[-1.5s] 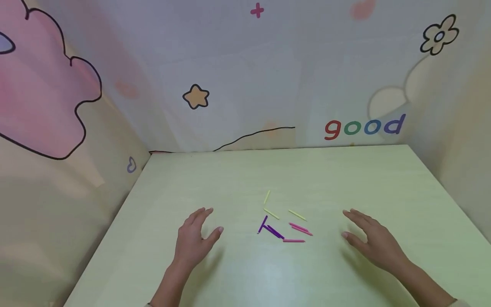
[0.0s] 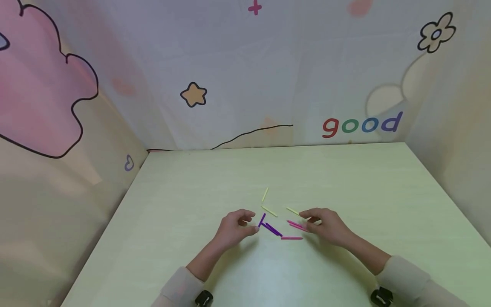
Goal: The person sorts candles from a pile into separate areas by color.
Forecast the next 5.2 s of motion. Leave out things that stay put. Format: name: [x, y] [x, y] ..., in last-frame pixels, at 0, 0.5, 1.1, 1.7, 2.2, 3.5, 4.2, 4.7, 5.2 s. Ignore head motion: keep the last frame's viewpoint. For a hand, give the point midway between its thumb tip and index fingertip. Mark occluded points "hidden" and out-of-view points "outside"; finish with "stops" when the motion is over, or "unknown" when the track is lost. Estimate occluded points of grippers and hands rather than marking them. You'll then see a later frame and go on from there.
pink candle: [296, 224] [296, 224] [295, 223] [297, 223] [298, 225] [296, 224] [294, 204] [289, 192] [285, 187]
right hand: [302, 216] [298, 220] [299, 220] [301, 219] [303, 219] [303, 218] [299, 202] [294, 190] [290, 184]

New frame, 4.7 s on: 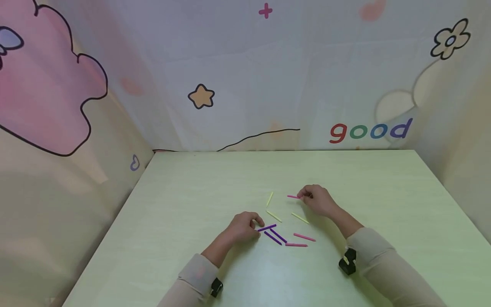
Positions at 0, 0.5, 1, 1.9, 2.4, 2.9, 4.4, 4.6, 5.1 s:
pink candle: [295, 197] [291, 191] [291, 183] stops
purple candle: [267, 228] [268, 227] [268, 227] [269, 228] [269, 228] [268, 229] [265, 228] [260, 228] [248, 227]
left hand: [262, 225] [263, 225] [262, 226] [263, 226] [263, 227] [262, 226] [258, 226] [254, 225] [243, 225]
right hand: [300, 194] [296, 189] [296, 181] [297, 177] [294, 181] [293, 191] [297, 215] stops

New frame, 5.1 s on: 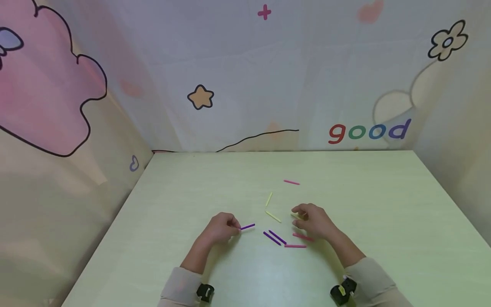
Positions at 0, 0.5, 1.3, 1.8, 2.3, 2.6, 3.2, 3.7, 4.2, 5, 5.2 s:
purple candle: [247, 227] [240, 223] [220, 220] stops
yellow candle: [297, 217] [298, 219] [298, 219] [298, 219] [298, 219] [297, 220] [297, 220] [297, 218] [306, 217] [329, 214] [334, 214]
left hand: [242, 225] [235, 222] [219, 218] [217, 220] [218, 220] [222, 219] [230, 220] [233, 220] [245, 221] [259, 225] [262, 226]
right hand: [293, 213] [302, 217] [301, 214] [301, 215] [301, 215] [300, 215] [301, 216] [302, 215] [310, 214] [331, 212] [336, 212]

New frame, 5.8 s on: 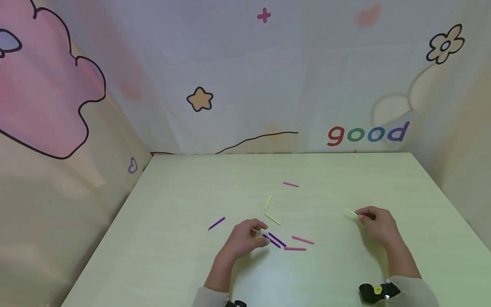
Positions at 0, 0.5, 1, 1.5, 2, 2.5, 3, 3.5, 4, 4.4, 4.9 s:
purple candle: [278, 240] [278, 240] [278, 240] [277, 241] [281, 227] stops
left hand: [269, 229] [271, 231] [269, 233] [267, 234] [264, 237] [267, 235] [272, 236] [267, 237] stops
right hand: [353, 211] [360, 210] [358, 213] [358, 213] [358, 212] [355, 212] [338, 214] [322, 215] [310, 216] [303, 217] [296, 216]

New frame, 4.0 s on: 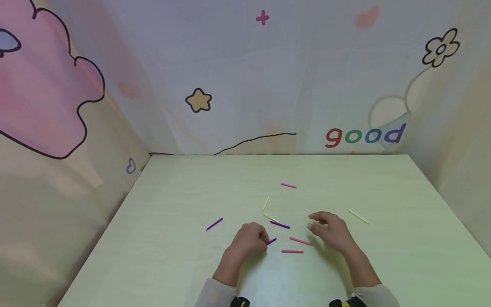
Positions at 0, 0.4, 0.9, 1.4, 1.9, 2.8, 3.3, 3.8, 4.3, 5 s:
purple candle: [271, 241] [271, 242] [267, 242] [257, 238] [248, 236] [229, 234] [218, 233] [213, 232] stops
left hand: [265, 239] [265, 240] [262, 239] [255, 237] [245, 234] [226, 232] [218, 231] [214, 230] [210, 231] [210, 227]
right hand: [307, 217] [301, 218] [294, 217] [286, 216] [280, 213] [275, 198] [269, 197] [271, 199] stops

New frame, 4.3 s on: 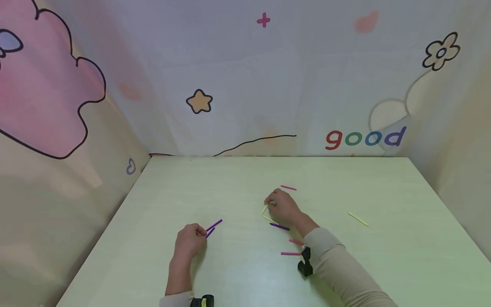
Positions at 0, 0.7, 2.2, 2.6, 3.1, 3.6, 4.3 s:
yellow candle: [265, 208] [262, 208] [261, 211] [270, 211] [284, 212] [302, 212] [326, 212]
left hand: [209, 232] [210, 229] [222, 229] [233, 227] [251, 229] [265, 235] [280, 243]
right hand: [269, 202] [269, 203] [265, 207] [274, 207] [287, 209] [304, 209] [326, 210]

